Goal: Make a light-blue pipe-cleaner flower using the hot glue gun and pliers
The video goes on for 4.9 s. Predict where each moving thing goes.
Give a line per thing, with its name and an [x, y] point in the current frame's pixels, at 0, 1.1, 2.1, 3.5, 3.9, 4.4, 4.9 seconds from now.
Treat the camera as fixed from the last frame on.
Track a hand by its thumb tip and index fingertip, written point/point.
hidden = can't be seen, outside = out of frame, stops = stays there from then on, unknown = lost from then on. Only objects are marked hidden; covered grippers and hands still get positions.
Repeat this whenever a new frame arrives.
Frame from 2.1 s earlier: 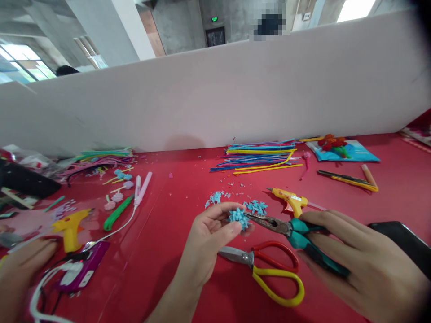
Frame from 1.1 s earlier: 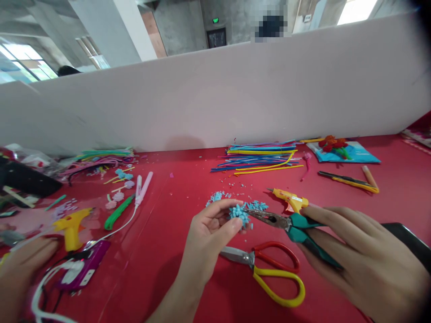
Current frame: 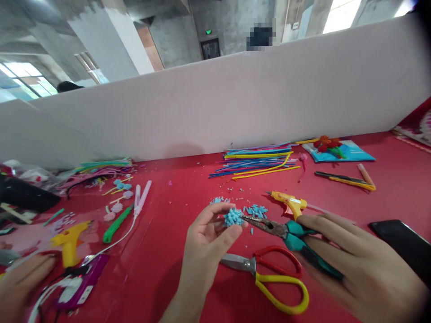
teal-handled needle-nose pliers: [292, 235] [290, 232] [287, 234] [284, 226] [287, 229] [290, 235] [291, 233]
left hand: [240, 222]/[234, 210] [240, 220]/[231, 211] [234, 218]/[228, 209] [231, 212]/[227, 208] [231, 215]/[226, 207] [231, 215]/[225, 206] [233, 213]/[228, 206]
right hand: [307, 250]/[296, 250] [322, 256]/[297, 243] [300, 253]/[295, 252] [307, 244]/[293, 238] [300, 245]/[287, 240] [302, 250]/[291, 247] [305, 250]/[296, 248]

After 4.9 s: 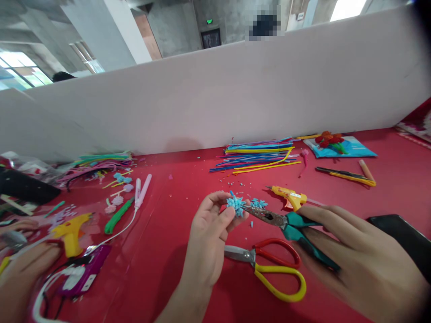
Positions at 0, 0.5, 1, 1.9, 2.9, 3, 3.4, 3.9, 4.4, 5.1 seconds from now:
teal-handled needle-nose pliers: [291, 225] [288, 222] [285, 221] [285, 224] [283, 220] [283, 220] [284, 221] [285, 225] stops
right hand: [305, 241]/[296, 239] [307, 238]/[296, 235] [301, 236]/[293, 231] [293, 236]/[294, 243] [296, 238]/[289, 238] [295, 238]/[287, 238] [294, 240]/[289, 239] [295, 243]/[291, 245] [306, 244]/[294, 234] [299, 241]/[293, 238]

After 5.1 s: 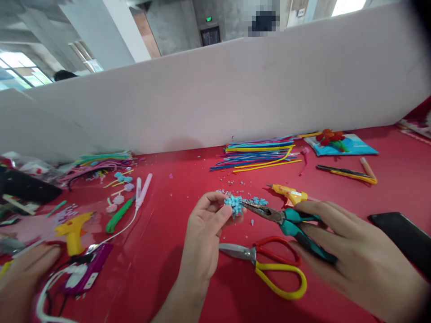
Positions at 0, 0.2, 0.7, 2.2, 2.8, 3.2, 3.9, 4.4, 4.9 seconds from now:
teal-handled needle-nose pliers: [288, 221] [288, 220] [287, 225] [262, 212] [267, 200] [290, 218] [293, 224] [292, 221] [293, 219]
light-blue pipe-cleaner flower: [234, 205] [234, 208] [234, 209] [253, 228] [253, 220] [245, 214] [238, 212] stops
left hand: [230, 205]/[226, 201] [232, 207]/[228, 202] [233, 210]/[227, 204] [254, 222]/[246, 214] [258, 222]/[250, 212] [244, 216]/[238, 209] [239, 213]/[232, 207] [237, 212]/[231, 206] [237, 209]/[232, 208]
right hand: [299, 239]/[293, 236] [299, 237]/[294, 237] [300, 242]/[293, 240] [269, 226]/[271, 231] [268, 216]/[268, 222] [296, 236]/[299, 244] [301, 238]/[305, 243] [308, 236]/[300, 233] [311, 232]/[305, 230]

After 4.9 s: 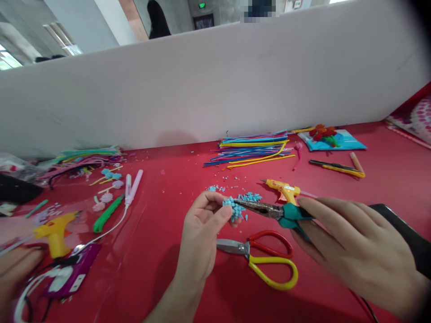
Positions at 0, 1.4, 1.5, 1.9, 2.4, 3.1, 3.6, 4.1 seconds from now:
teal-handled needle-nose pliers: [286, 214] [282, 212] [279, 209] [263, 204] [260, 211] stops
light-blue pipe-cleaner flower: [234, 210] [233, 202] [233, 198] [218, 193] [218, 194] [219, 195] [221, 197] [222, 201]
left hand: [231, 205]/[226, 205] [227, 201]/[230, 193] [226, 197]/[228, 191] [215, 195]/[211, 192] [217, 199]/[211, 195] [217, 198]/[211, 194] [219, 199]/[214, 195] [219, 201]/[217, 195]
right hand: [304, 226]/[298, 224] [290, 228]/[290, 231] [287, 223]/[287, 228] [270, 218]/[270, 224] [266, 222]/[264, 224] [266, 221]/[263, 222] [268, 220]/[266, 221] [269, 225]/[268, 228]

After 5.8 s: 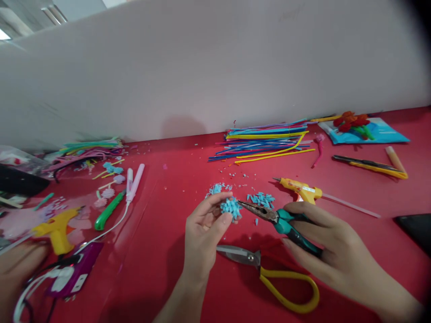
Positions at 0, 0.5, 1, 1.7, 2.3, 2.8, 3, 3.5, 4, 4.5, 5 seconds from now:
left hand: [231, 212]/[230, 197] [231, 210]/[229, 199] [228, 209]/[227, 202] [229, 210]/[225, 197] [229, 210]/[225, 198] [229, 210]/[224, 199] [230, 210]/[224, 201] [228, 209]/[220, 200] [229, 209]/[219, 197] [233, 210]/[225, 196] [234, 211]/[230, 198]
right hand: [290, 237]/[288, 245] [289, 233]/[284, 235] [291, 232]/[286, 227] [288, 238]/[286, 241] [290, 240]/[288, 242] [288, 237]/[284, 240] [287, 232]/[284, 233] [289, 234]/[285, 230] [286, 237]/[286, 242] [286, 237]/[282, 238] [286, 234]/[281, 233]

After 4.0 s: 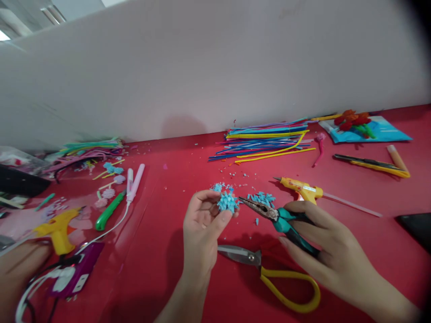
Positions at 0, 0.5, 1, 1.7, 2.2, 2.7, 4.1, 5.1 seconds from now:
teal-handled needle-nose pliers: [281, 218] [278, 221] [278, 220] [278, 220] [271, 216] [289, 219] [292, 233] [289, 234]
light-blue pipe-cleaner flower: [228, 202] [229, 204] [229, 206] [228, 204] [227, 198] [237, 213] [238, 225] [236, 224]
left hand: [229, 209]/[219, 197] [232, 210]/[225, 196] [234, 211]/[230, 198] [229, 211]/[225, 196] [229, 203]/[226, 191] [237, 216]/[236, 204] [240, 230]/[247, 215] [237, 227]/[246, 215]
right hand: [286, 237]/[286, 242] [287, 237]/[283, 238] [286, 234]/[282, 233] [285, 235]/[280, 233] [281, 233]/[278, 235] [295, 238]/[297, 242] [300, 249]/[297, 247] [297, 255]/[287, 245]

